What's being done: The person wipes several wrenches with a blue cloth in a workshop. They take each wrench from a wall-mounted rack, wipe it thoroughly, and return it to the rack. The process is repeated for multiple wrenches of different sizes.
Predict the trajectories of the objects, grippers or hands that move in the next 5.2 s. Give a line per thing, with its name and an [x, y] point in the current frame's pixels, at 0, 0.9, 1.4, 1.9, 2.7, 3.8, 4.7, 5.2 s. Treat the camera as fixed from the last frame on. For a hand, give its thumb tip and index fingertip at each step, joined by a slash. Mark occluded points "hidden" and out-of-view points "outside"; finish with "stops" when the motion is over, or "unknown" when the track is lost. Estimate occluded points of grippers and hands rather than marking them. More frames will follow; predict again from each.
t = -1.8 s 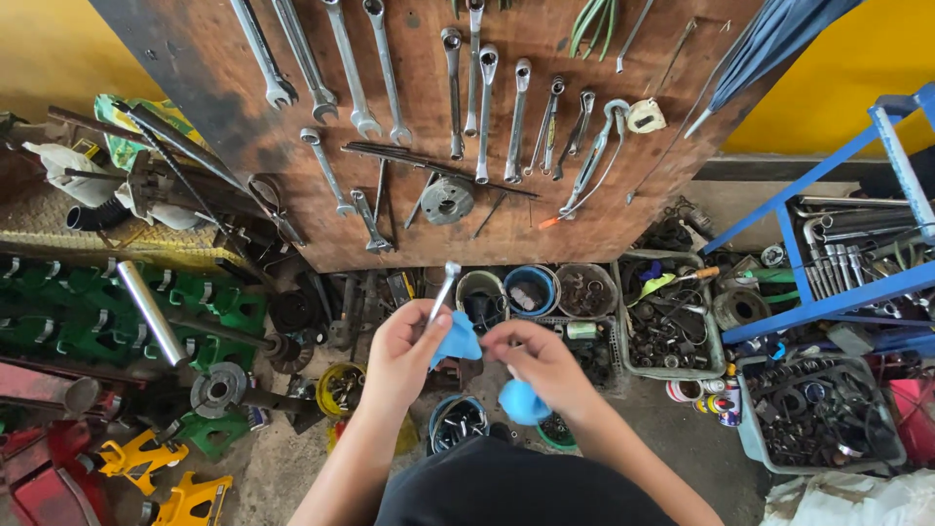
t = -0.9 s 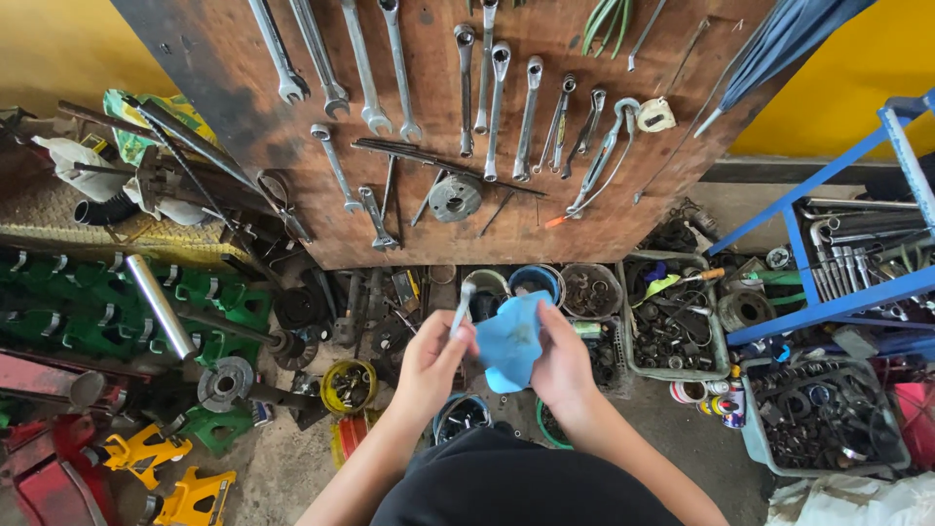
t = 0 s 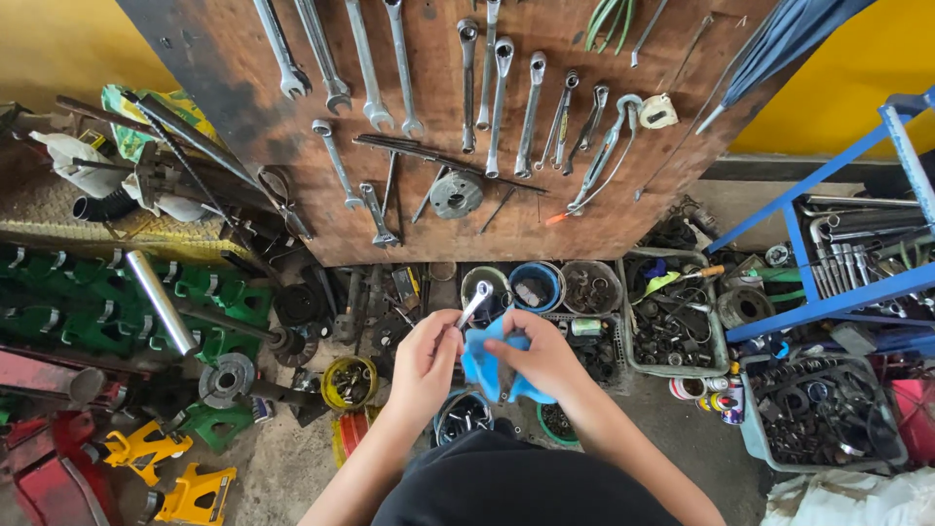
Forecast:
small silver combination wrench: [469, 311] [487, 325] [490, 330] [498, 303] [492, 310] [502, 316] [491, 311] [467, 333]
blue cloth piece: [485, 355] [488, 338] [490, 317] [503, 299] [441, 342] [473, 354] [457, 333] [425, 334]
stained blue cloth piece: [514, 373] [501, 392] [507, 385] [505, 350] [531, 285] [519, 318] [514, 311] [498, 362]
left hand: [455, 330]/[463, 319] [470, 342]/[476, 333] [475, 343]/[480, 331] [447, 322]/[468, 315] [433, 333]/[434, 322] [453, 342]/[470, 341] [449, 331]/[449, 318] [419, 327]/[423, 311]
right hand: [489, 346]/[501, 344] [521, 325]/[504, 313] [509, 333]/[498, 328] [520, 305]/[519, 303] [547, 294]/[545, 274] [539, 307]/[537, 292] [534, 304]/[531, 292] [510, 349]/[507, 336]

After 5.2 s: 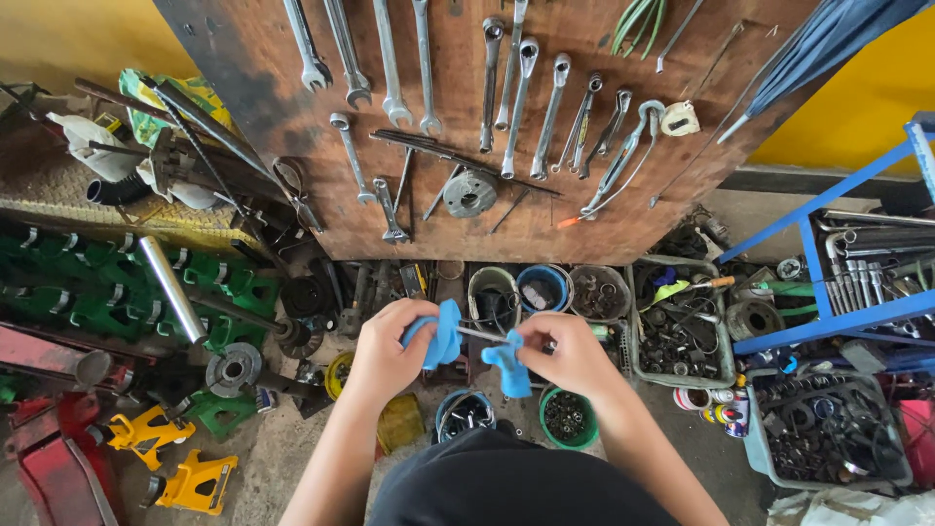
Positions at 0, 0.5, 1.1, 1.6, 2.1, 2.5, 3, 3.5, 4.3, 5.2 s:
small silver combination wrench: [479, 335] [488, 332] [505, 326] [499, 326] [505, 332] [529, 323] [522, 354] [541, 351] [551, 348] [560, 362]
blue cloth piece: [438, 335] [457, 358] [473, 362] [459, 338] [466, 334] [493, 331] [495, 326] [494, 343] [505, 352] [530, 369]
stained blue cloth piece: [508, 365] [519, 337] [535, 317] [525, 345] [537, 347] [558, 336] [548, 392] [572, 370] [580, 373] [586, 380]
left hand: [432, 327]/[436, 311] [449, 345]/[451, 333] [461, 351]/[465, 339] [448, 333]/[446, 325] [453, 330]/[455, 317] [476, 328]/[474, 318] [478, 318]/[480, 312] [486, 342]/[479, 324] [483, 358]/[480, 343] [510, 371]/[503, 361]
right hand: [521, 353]/[518, 339] [539, 327]/[535, 318] [555, 311]/[551, 297] [546, 333]/[548, 320] [549, 349]/[549, 338] [579, 328]/[580, 322] [558, 390]/[563, 383] [582, 368]/[588, 365] [605, 355]/[605, 363] [606, 363]/[605, 369]

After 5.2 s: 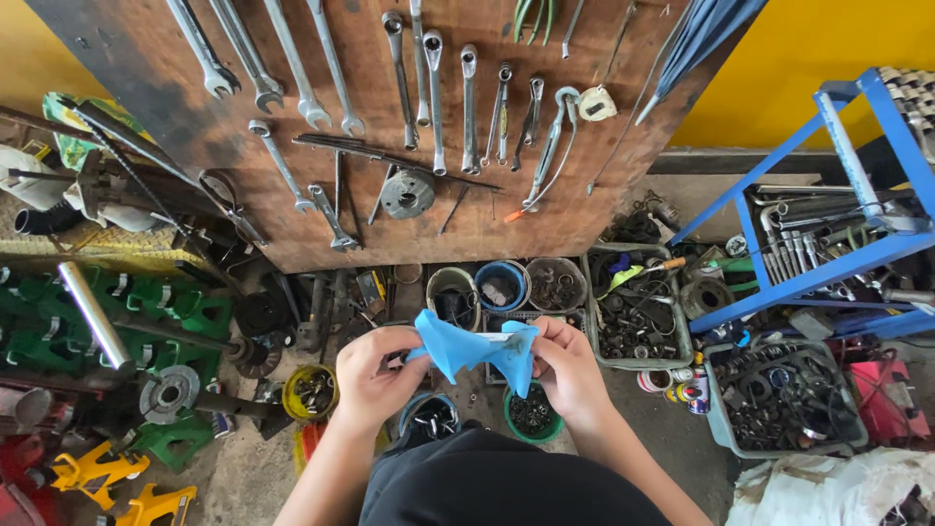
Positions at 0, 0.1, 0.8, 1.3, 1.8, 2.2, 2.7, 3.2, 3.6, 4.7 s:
small silver combination wrench: [482, 338] [483, 331] [454, 338] [403, 349] [386, 329] [386, 318] [351, 331] [357, 332] [362, 332] [380, 347]
blue cloth piece: [446, 345] [441, 339] [404, 343] [361, 351] [332, 334] [340, 316] [307, 339] [296, 345] [304, 340] [355, 388]
stained blue cloth piece: [514, 355] [515, 353] [494, 360] [441, 373] [421, 359] [414, 351] [386, 366] [399, 360] [404, 361] [408, 333]
left hand: [428, 349]/[416, 338] [427, 344]/[417, 332] [396, 332]/[392, 317] [357, 337]/[355, 327] [331, 313]/[345, 315] [330, 324]/[322, 297] [298, 334]/[285, 324] [297, 319]/[291, 310] [296, 323]/[300, 314] [351, 373]/[353, 360]
right hand: [533, 337]/[532, 343] [534, 335]/[534, 343] [513, 340]/[514, 345] [457, 351]/[462, 357] [444, 334]/[442, 344] [438, 335]/[435, 346] [407, 352]/[406, 357] [420, 346]/[422, 356] [427, 348]/[428, 355] [429, 324]/[428, 321]

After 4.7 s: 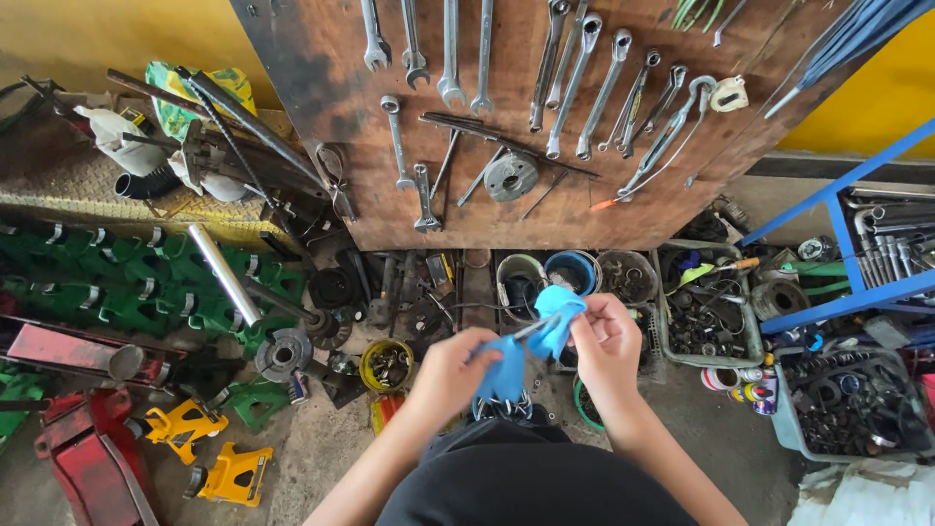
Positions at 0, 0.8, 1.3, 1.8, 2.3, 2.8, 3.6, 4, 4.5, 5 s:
small silver combination wrench: [526, 332] [507, 312] [526, 325] [516, 335] [531, 331] [558, 316] [574, 263] [595, 232] [603, 214] [625, 211]
blue cloth piece: [501, 370] [463, 320] [489, 341] [484, 374] [497, 373] [503, 357] [569, 302] [577, 274] [592, 251] [588, 260]
stained blue cloth piece: [554, 320] [516, 325] [549, 335] [539, 347] [541, 334] [556, 318] [580, 266] [610, 233] [610, 228] [632, 212]
left hand: [497, 355]/[497, 342] [442, 314]/[452, 301] [468, 342]/[473, 336] [476, 342]/[479, 343] [500, 353]/[501, 347] [519, 328]/[533, 327] [565, 271]/[565, 265] [570, 259]/[573, 254] [606, 216]/[613, 213] [611, 235]/[608, 236]
right hand: [576, 312]/[575, 309] [541, 322]/[544, 316] [579, 311]/[582, 313] [561, 327]/[565, 329] [553, 323]/[553, 322] [576, 304]/[570, 293] [585, 260]/[585, 258] [622, 220]/[617, 215] [619, 219]/[612, 209] [643, 194]/[639, 184]

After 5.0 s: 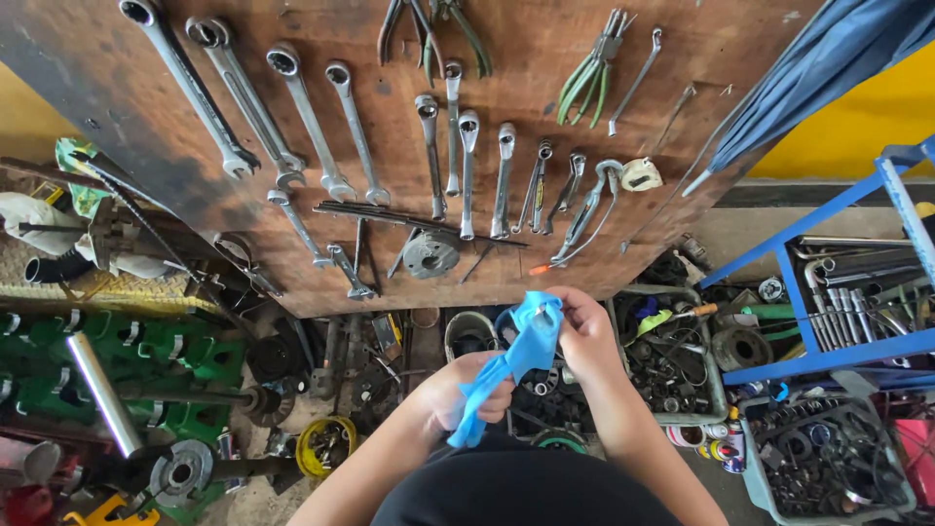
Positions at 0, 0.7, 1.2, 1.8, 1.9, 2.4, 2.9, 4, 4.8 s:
small silver combination wrench: [523, 336] [512, 348] [495, 357] [448, 434] [443, 436] [422, 466] [420, 405] [565, 231] [676, 122]
blue cloth piece: [478, 402] [506, 367] [404, 395] [400, 482] [396, 488] [381, 517] [391, 466] [548, 277] [582, 137]
stained blue cloth piece: [535, 332] [520, 348] [525, 365] [487, 429] [482, 434] [439, 464] [467, 431] [553, 246] [655, 144]
left hand: [505, 369]/[499, 373] [497, 360]/[493, 347] [399, 377]/[405, 369] [400, 448]/[412, 444] [397, 451]/[407, 446] [394, 480]/[403, 485] [395, 428]/[406, 438] [548, 260]/[552, 249] [592, 107]/[589, 89]
right hand: [546, 311]/[541, 299] [525, 345]/[521, 339] [551, 347]/[549, 344] [505, 411]/[501, 410] [499, 416]/[495, 415] [455, 451]/[450, 450] [488, 415]/[479, 406] [562, 245]/[555, 238] [675, 134]/[673, 126]

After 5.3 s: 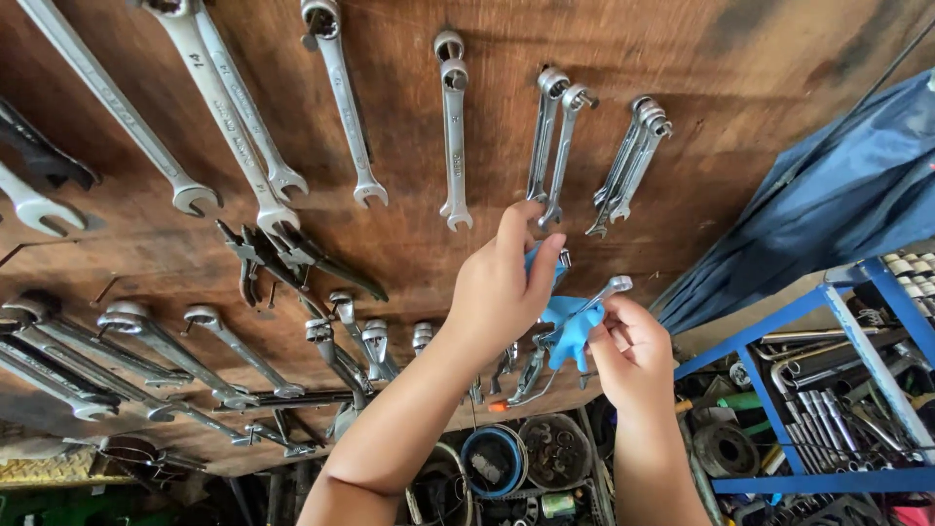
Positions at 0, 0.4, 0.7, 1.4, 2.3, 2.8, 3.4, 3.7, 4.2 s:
small silver combination wrench: [592, 304] [599, 280] [600, 253] [591, 205] [534, 224] [508, 264] [483, 263] stops
blue cloth piece: [544, 266] [563, 278] [543, 288] [538, 324] [495, 349] [480, 362] [465, 369] stops
stained blue cloth piece: [571, 330] [580, 312] [581, 292] [569, 254] [523, 279] [502, 294] [537, 264] [532, 224] [535, 298]
silver ring-ended wrench: [562, 158] [576, 150] [568, 165] [570, 212] [532, 277] [494, 284] [478, 281] stops
slim silver combination wrench: [544, 139] [544, 139] [544, 139] [544, 139] [544, 139] [544, 139] [544, 139] [527, 119] [547, 141]
left hand: [558, 242]/[536, 209] [563, 234]/[551, 226] [536, 250]/[527, 244] [535, 290]/[528, 281] [490, 320]/[491, 308] [466, 326]/[468, 324] [448, 328]/[450, 322] stops
right hand: [590, 320]/[588, 307] [596, 300]/[592, 286] [600, 276]/[593, 262] [586, 232]/[583, 218] [537, 253]/[535, 242] [524, 279]/[524, 249] [556, 208]/[535, 206] [496, 193]/[533, 176] [550, 219]/[541, 214]

